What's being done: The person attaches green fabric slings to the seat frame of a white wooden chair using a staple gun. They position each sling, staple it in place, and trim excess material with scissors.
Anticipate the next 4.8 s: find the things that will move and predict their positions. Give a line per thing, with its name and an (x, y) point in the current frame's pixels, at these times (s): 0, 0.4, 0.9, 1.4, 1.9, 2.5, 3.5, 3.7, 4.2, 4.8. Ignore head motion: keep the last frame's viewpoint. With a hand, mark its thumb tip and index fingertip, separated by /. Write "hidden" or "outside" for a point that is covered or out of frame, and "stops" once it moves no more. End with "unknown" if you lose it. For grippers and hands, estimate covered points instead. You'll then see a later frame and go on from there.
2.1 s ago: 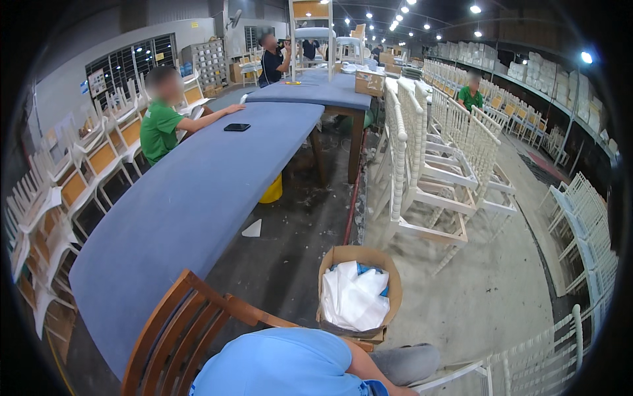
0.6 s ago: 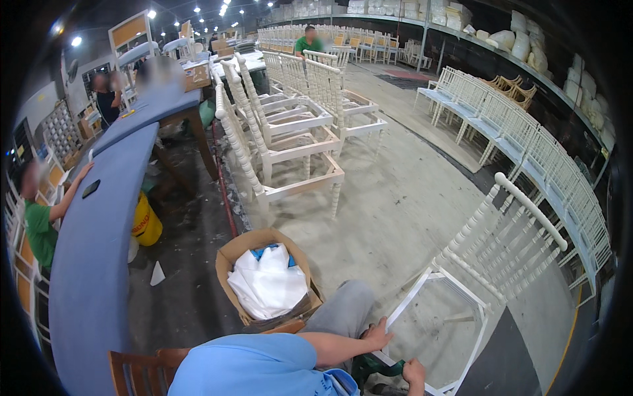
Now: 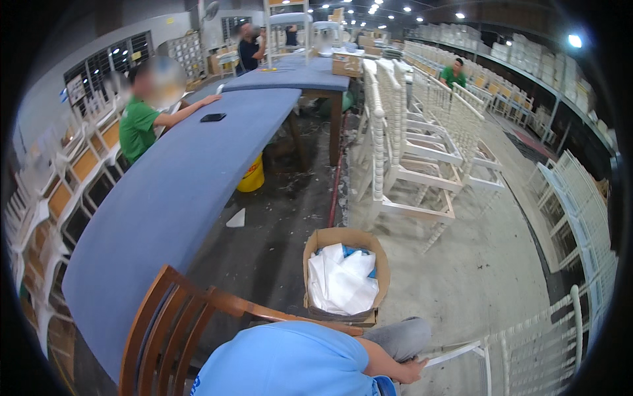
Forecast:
white wooden chair frame: (504, 356) (510, 344) (510, 344) (510, 344) (510, 344) (510, 344) (496, 382) stops
green webbing strap: hidden hidden hidden hidden hidden hidden outside outside (416, 392) (443, 388)
left hand: (423, 380)/(435, 358) (356, 343)/(367, 330) (345, 319)/(336, 323) (343, 318)/(335, 322) (342, 319)/(332, 320) (338, 318)/(330, 319) (418, 371)/(434, 355) (418, 376)/(433, 362) (430, 388)/(430, 385) (471, 371)/(473, 366)
right hand: outside outside outside outside outside outside outside outside (432, 395)/(432, 393) (479, 377)/(479, 378)

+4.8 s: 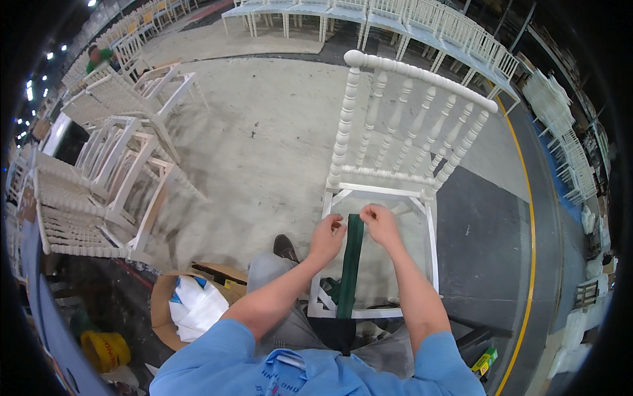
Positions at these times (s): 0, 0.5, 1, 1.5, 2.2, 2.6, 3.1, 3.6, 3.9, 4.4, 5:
green webbing strap: (350, 262) (349, 243) (352, 243) (356, 255) (356, 255) (352, 253) (346, 247) stops
yellow pneumatic staple gun: hidden hidden hidden (466, 378) (460, 382) (453, 267) (362, 199) (358, 197) (354, 195) stops
left hand: (345, 225)/(341, 218) (348, 204)/(346, 188) (352, 205)/(352, 188) (347, 200)/(348, 184) (346, 199)/(346, 182) (350, 205)/(350, 189) (350, 205)/(349, 188) (348, 205)/(350, 189) (347, 203)/(349, 189) stops
right hand: (361, 214)/(363, 213) (353, 188)/(355, 188) (359, 187)/(362, 187) (427, 323)/(430, 318) (453, 381)/(466, 381) (450, 264)/(448, 258) (364, 190)/(366, 197) (359, 191)/(362, 196) stops

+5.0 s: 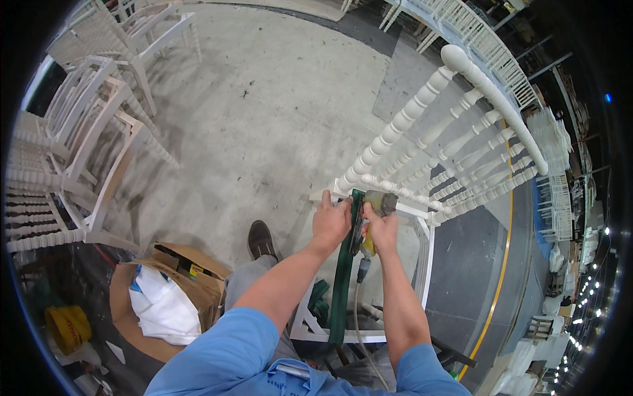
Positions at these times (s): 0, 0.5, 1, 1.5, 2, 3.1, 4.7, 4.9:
white wooden chair frame: (398, 192) (398, 192) (398, 192) (398, 192) (398, 192) (415, 190) (424, 198) (431, 197)
green webbing strap: (342, 272) (340, 272) (354, 283) (338, 297) (347, 295) (348, 256) (354, 253) (356, 245)
yellow pneumatic staple gun: (371, 220) (415, 262) outside (410, 389) hidden outside stops
left hand: (348, 207)/(350, 197) (337, 203)/(339, 191) (350, 266)/(351, 269) (324, 325)/(330, 334) (343, 312)/(347, 312) (332, 308)/(333, 279) (336, 310)/(351, 289) (338, 309)/(352, 291)
right hand: (365, 202)/(365, 209) (419, 239)/(415, 239) (468, 392)/(462, 393) (412, 388)/(411, 394) (436, 334)/(433, 331) (317, 309)/(320, 311) (334, 288)/(324, 289) (334, 286)/(325, 287)

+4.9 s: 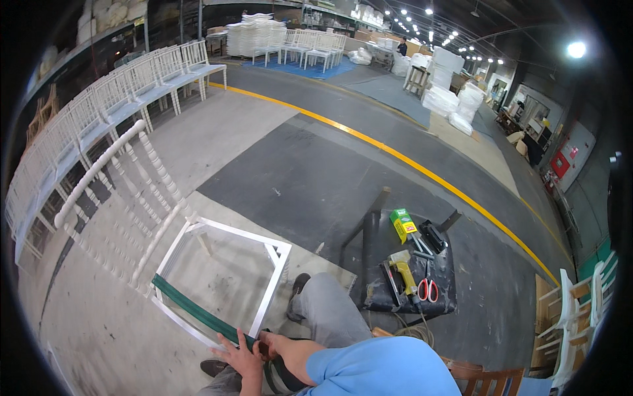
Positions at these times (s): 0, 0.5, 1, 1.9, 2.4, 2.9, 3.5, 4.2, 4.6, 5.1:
green webbing strap: (203, 315) (210, 315) (220, 317) (225, 325) (211, 324) (208, 319) (208, 314) (221, 306) stops
yellow pneumatic staple gun: (401, 274) (401, 274) (401, 274) (401, 274) (401, 274) (406, 274) (369, 271) (275, 333) (271, 336) (275, 331)
left hand: (257, 344)/(238, 330) (263, 338)/(244, 326) (224, 351)/(228, 349) (256, 336)/(255, 336) (241, 332)/(241, 334) (240, 330)/(243, 332) (248, 329)/(251, 331) (253, 327)/(257, 329) (250, 325)/(255, 327) (244, 328)/(248, 326)
right hand: (252, 333)/(246, 343) (249, 320)/(245, 330) (245, 324)/(242, 332) (238, 325)/(240, 331) (277, 350)/(287, 350) (401, 281)/(411, 274) (350, 260)/(360, 254) (259, 341)/(269, 337) (255, 344)/(264, 338) (261, 336)/(269, 335)

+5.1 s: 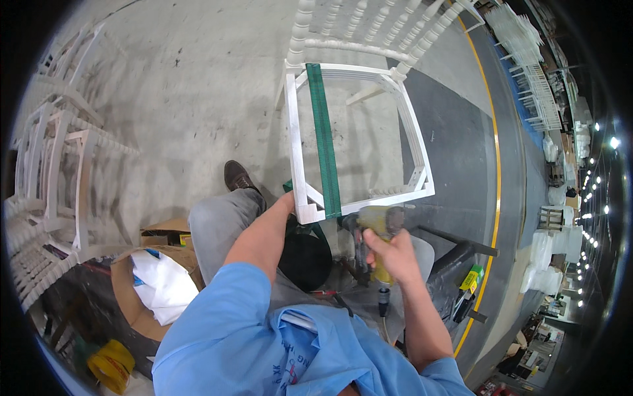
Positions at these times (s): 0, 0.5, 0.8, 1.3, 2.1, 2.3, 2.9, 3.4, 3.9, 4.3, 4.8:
green webbing strap: (325, 147) (314, 145) (317, 161) (333, 159) (324, 155) (324, 155) (321, 152) (326, 164) (297, 146) (296, 172) (295, 202)
yellow pneumatic staple gun: (378, 243) (415, 259) (403, 265) (401, 262) (366, 232) (363, 232) (357, 237) (462, 310) (450, 309) stops
red-handled scissors: (433, 331) (433, 331) (433, 331) (433, 331) (433, 331) (433, 331) (433, 331) (433, 331) (418, 317) (422, 342) (364, 246)
left hand: (315, 187)/(319, 190) (326, 223)/(314, 202) (333, 227)/(334, 219) (322, 195)/(323, 198) (324, 185)/(331, 192) (324, 183)/(332, 190) (323, 182)/(330, 188) (326, 213)/(326, 212) (300, 181)/(306, 193) (293, 205)/(297, 214) (279, 211)/(285, 214)
right hand: (365, 233)/(364, 235) (407, 246)/(402, 245) (392, 253)/(389, 251) (391, 252)/(390, 243) (349, 218)/(351, 223) (346, 219)/(349, 224) (340, 225)/(343, 226) (473, 295)/(465, 294) (429, 301)/(424, 305) (422, 336)/(428, 333) (364, 261)/(372, 237)

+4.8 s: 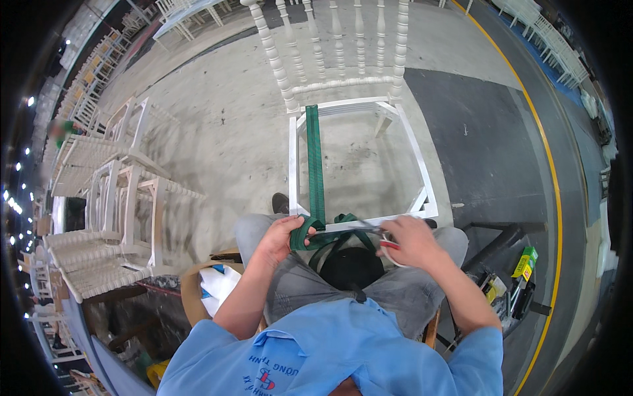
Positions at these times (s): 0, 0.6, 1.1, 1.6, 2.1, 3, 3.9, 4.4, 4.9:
white wooden chair frame: (341, 97) (341, 97) (341, 97) (341, 97) (329, 115) stops
green webbing strap: (315, 208) (305, 227) (361, 196) (346, 226) (340, 239) (375, 228) (377, 237) (374, 224) (366, 198)
red-handled scissors: (381, 238) (333, 228) (490, 307) (482, 324) stops
left hand: (301, 217)/(308, 219) (300, 234)/(309, 229) (360, 205)/(364, 199) (348, 216)/(341, 214) (336, 238)/(328, 242) (368, 222)/(371, 216) (362, 209)/(360, 200) (362, 188)/(358, 185) (352, 140)/(348, 141)
right hand: (382, 252)/(386, 228) (340, 235)/(336, 222) (489, 305)/(503, 303) (458, 203)/(459, 195) (399, 208)/(405, 207) (383, 209)/(380, 209) (378, 210)/(379, 205) (368, 193)/(368, 184) (378, 201)/(383, 187)

